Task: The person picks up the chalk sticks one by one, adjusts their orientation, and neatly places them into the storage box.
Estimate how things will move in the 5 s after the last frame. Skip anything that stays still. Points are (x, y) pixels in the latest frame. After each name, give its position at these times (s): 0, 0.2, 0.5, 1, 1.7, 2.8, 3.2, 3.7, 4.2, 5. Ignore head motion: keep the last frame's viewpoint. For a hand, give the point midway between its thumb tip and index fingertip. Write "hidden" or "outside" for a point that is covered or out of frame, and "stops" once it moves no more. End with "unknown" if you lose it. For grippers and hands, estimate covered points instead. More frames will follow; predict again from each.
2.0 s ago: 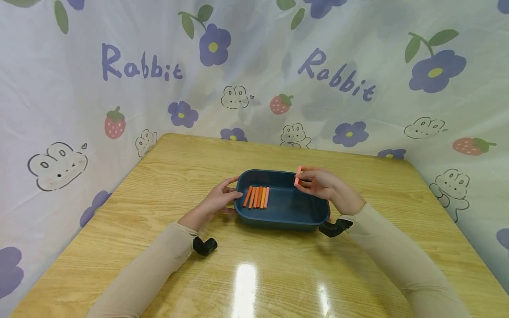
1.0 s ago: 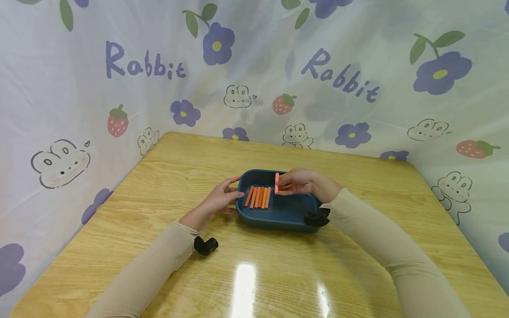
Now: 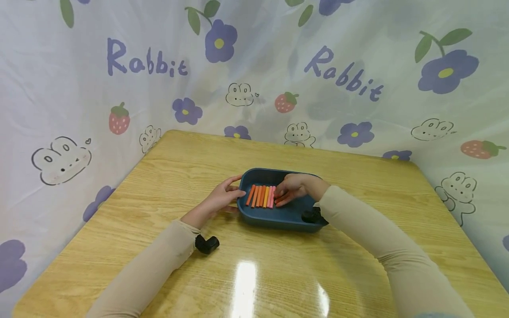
pink chalk stick: hidden hidden hidden hidden (334, 216) (334, 216) (334, 216) (335, 214) (337, 206) (343, 185)
right hand: (266, 195) (267, 194) (269, 185) (279, 177) (307, 181) (331, 193) (328, 198) (325, 205) (329, 201) (335, 180)

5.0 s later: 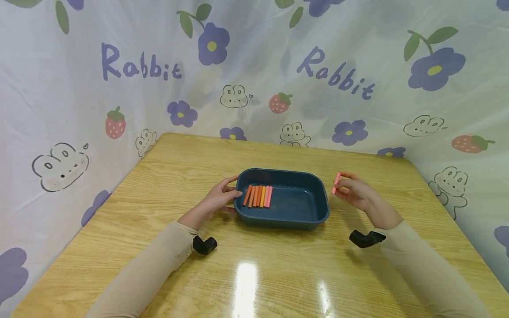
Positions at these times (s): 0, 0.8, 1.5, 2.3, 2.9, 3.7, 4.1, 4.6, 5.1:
pink chalk stick: (336, 183) (319, 173) (299, 171) (281, 180) (276, 190) (273, 196) stops
right hand: (329, 178) (313, 168) (291, 166) (271, 179) (268, 192) (266, 193) (269, 183) (280, 179) (300, 182)

